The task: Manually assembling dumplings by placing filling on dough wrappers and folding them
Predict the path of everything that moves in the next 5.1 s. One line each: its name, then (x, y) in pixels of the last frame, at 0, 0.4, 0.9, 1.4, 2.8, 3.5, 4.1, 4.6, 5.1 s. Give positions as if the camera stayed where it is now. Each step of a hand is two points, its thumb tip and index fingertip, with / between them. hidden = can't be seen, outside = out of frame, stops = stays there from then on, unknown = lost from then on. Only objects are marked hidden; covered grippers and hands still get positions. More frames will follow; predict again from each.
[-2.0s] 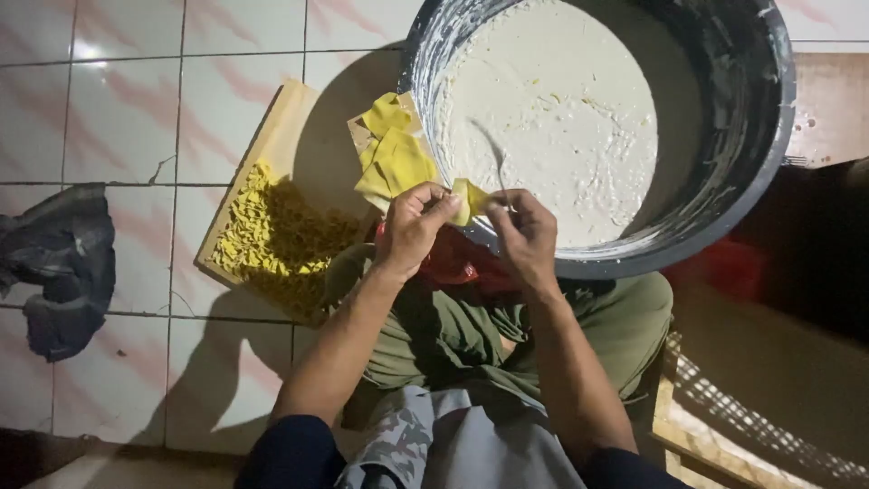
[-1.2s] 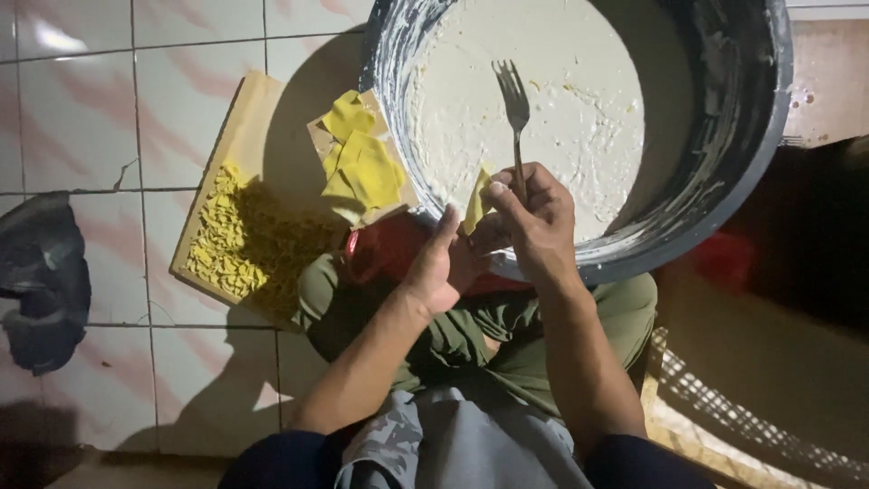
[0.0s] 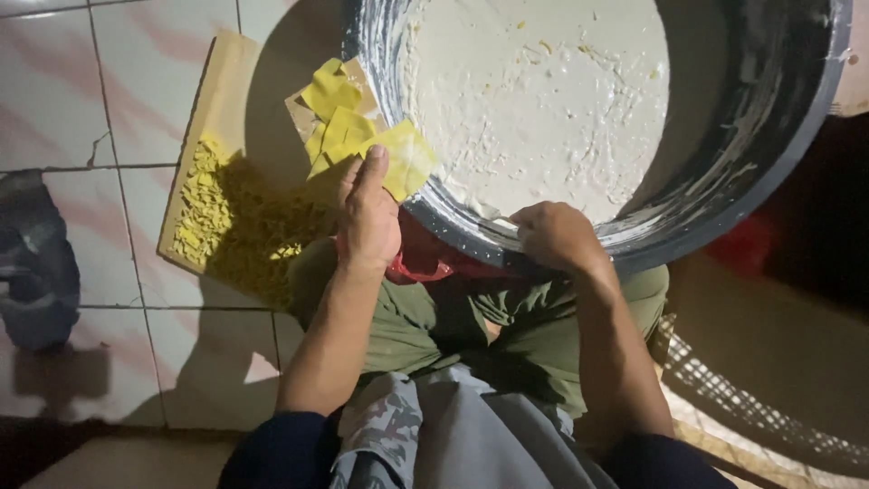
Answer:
metal fork: (511, 221) (520, 195) (518, 196) (585, 170) (581, 190) (549, 154) (579, 169) (585, 168) (591, 167)
yellow dough wrapper: (403, 159) (423, 158) (476, 148) (486, 171) (519, 217) (504, 234) (269, 175) (269, 174) hidden
left hand: (373, 154)/(385, 160) (396, 142)/(416, 142) (445, 135)/(467, 130) (456, 146)/(471, 152) (511, 230)/(508, 220) (496, 231)/(521, 229) (297, 175)/(286, 167) (266, 174)/(273, 176) (281, 195)/(265, 199)
right hand: (522, 233)/(510, 227) (554, 228)/(535, 202) (551, 242)/(537, 214) (544, 217)/(557, 190) (534, 218)/(533, 210) (504, 221)/(532, 184) (551, 222)/(568, 199) (553, 215)/(567, 200) (561, 214)/(572, 200)

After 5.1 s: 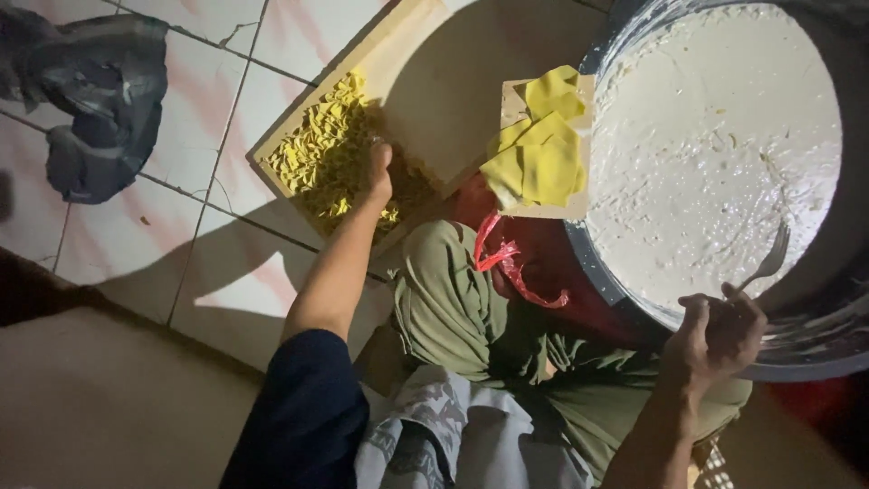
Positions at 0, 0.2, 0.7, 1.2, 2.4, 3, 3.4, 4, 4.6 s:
metal fork: (760, 272) (751, 274) (742, 271) (741, 268) (632, 280) (671, 255) (680, 290) (754, 275) (760, 293)
yellow dough wrapper: hidden hidden hidden (546, 175) (591, 186) (658, 223) (674, 229) (676, 279) (700, 297)
left hand: (386, 158)/(372, 156) (386, 160)/(382, 164) (478, 151)/(487, 133) (539, 167)/(538, 163) (586, 163)/(582, 156) (625, 188)/(641, 193) (658, 191)/(669, 193) (669, 253)/(674, 256) (692, 302)/(694, 299)
right hand: (702, 300)/(725, 293) (697, 296)/(719, 292) (695, 293)/(717, 286) (713, 296)/(722, 280) (644, 300)/(628, 287) (663, 302)/(683, 278) (702, 338)/(693, 312) (691, 292)/(703, 286) (699, 303)/(707, 298)

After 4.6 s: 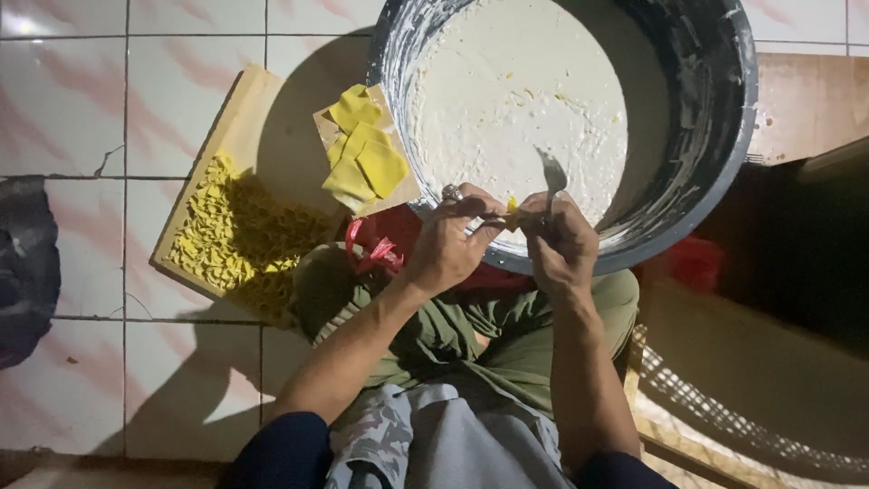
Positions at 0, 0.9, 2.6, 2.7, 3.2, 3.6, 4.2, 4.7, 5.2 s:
metal fork: (551, 192) (526, 168) (549, 186) (545, 187) (539, 184) (536, 185) (401, 146) (412, 122) (401, 134)
yellow dough wrapper: (511, 213) (492, 221) hidden hidden hidden hidden hidden hidden hidden
yellow dough wrapper: (382, 168) (382, 168) (382, 168) (382, 168) (382, 168) (382, 170) (369, 159) (343, 169) (369, 197)
left hand: (502, 219)/(504, 216) (478, 231)/(488, 231) (268, 191)/(264, 183) (278, 196)/(280, 202) (367, 174)/(368, 157) (386, 166)/(389, 164) (367, 169)/(371, 164) (323, 169)/(330, 172) (381, 201)/(363, 169)
right hand: (516, 219)/(519, 213) (495, 226)/(515, 197) (539, 225)/(539, 217) (536, 225)/(538, 217) (532, 218)/(539, 210) (531, 223)/(534, 211) (374, 181)/(400, 177) (396, 169)/(413, 163) (382, 179)/(395, 163)

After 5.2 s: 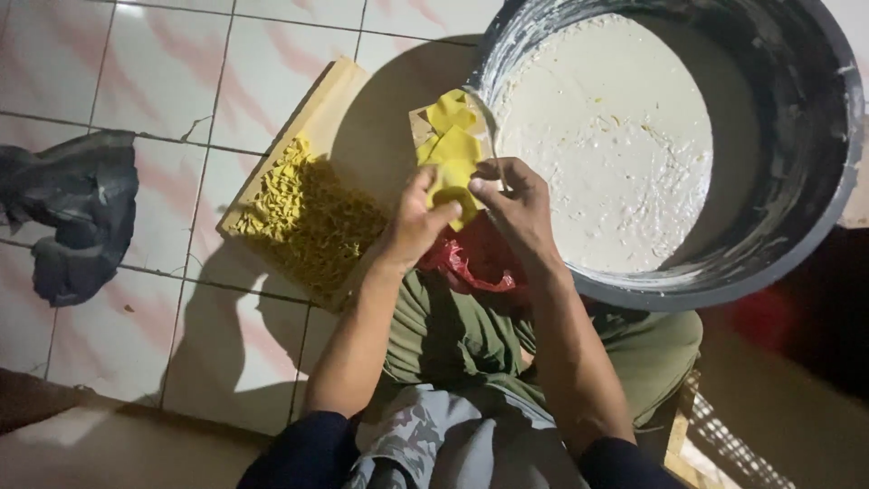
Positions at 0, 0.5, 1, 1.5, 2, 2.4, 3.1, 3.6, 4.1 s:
metal fork: (494, 143) (586, 188) (566, 250) (574, 236) (581, 209) (613, 242) (601, 207) (641, 198) (684, 193)
yellow dough wrapper: (455, 198) (485, 181) (493, 171) (480, 167) (560, 176) (561, 179) (555, 177) (572, 204) (593, 220)
left hand: (465, 204)/(450, 171) (475, 169)/(474, 182) (480, 157)/(482, 164) (459, 148)/(463, 153) (532, 158)/(550, 160) (542, 160)/(554, 166) (532, 170)/(543, 179) (551, 181)/(564, 186) (591, 222)/(592, 215)
right hand: (469, 183)/(482, 170) (603, 223)/(592, 206) (575, 253)/(559, 255) (592, 242)/(575, 230) (587, 250)/(593, 225) (629, 268)/(620, 255) (602, 248)/(588, 233) (586, 229)/(601, 209) (611, 227)/(625, 211)

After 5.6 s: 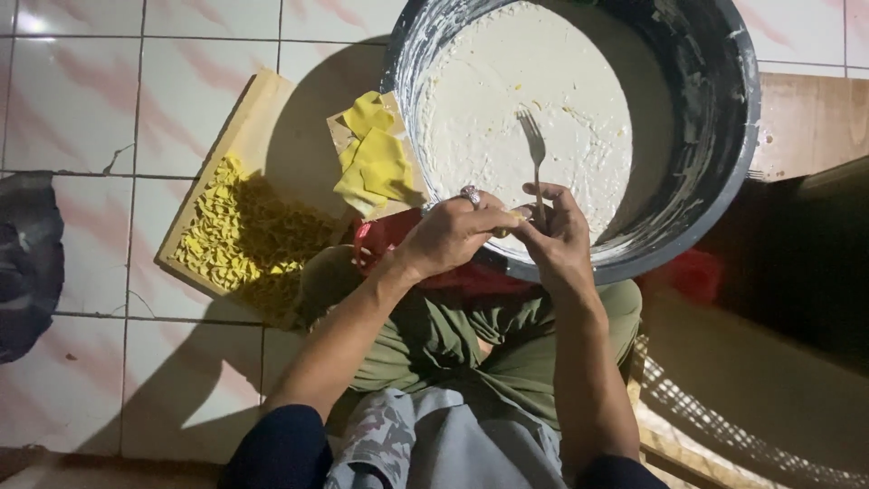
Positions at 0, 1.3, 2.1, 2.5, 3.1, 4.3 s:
metal fork: (536, 164) (576, 182) (568, 179) (568, 182) (557, 183) (550, 168)
yellow dough wrapper: (388, 173) (388, 173) (388, 173) (388, 173) (392, 176) (483, 204)
left hand: (500, 225)/(516, 227) (279, 196)/(277, 203) (273, 204)/(275, 205) (347, 172)/(351, 164) (367, 155)/(370, 166) (462, 191)/(471, 201)
right hand: (510, 220)/(530, 186) (551, 226)/(562, 208) (544, 220)/(553, 203) (546, 219)/(555, 205) (543, 218)/(551, 203) (550, 205)/(544, 190)

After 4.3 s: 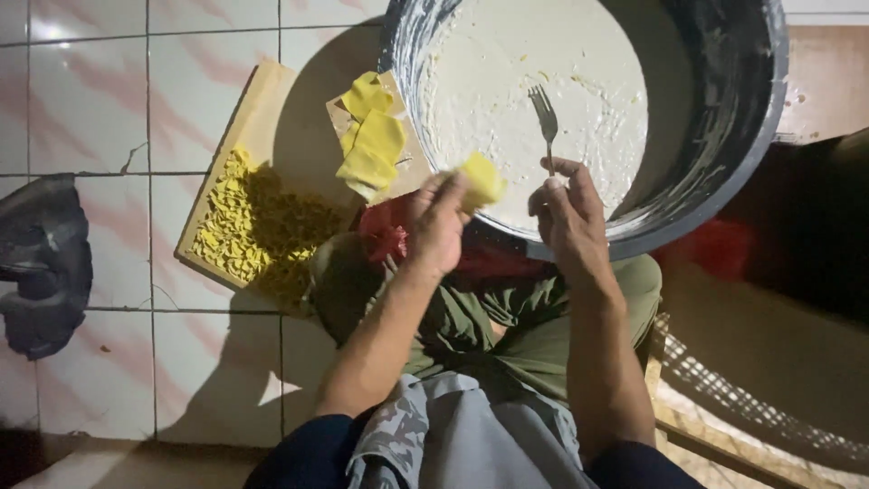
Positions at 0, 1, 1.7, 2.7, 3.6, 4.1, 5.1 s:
metal fork: (549, 141) (498, 208) (521, 175) (575, 149) (588, 165) (559, 148) (562, 158)
yellow dough wrapper: (478, 182) (413, 141) (495, 140) (515, 192) (521, 213) (510, 220) hidden
left hand: (457, 170)/(467, 180) (381, 125)/(395, 131) (457, 126)/(483, 127) (516, 172)/(527, 179) (511, 219)/(514, 213) (494, 220)/(523, 213) (266, 166)/(266, 165)
right hand: (549, 180)/(544, 165) (508, 212)/(495, 209) (541, 214)/(538, 190) (537, 191)/(547, 191) (523, 217)/(546, 185) (512, 212)/(532, 179) (546, 194)/(553, 183)

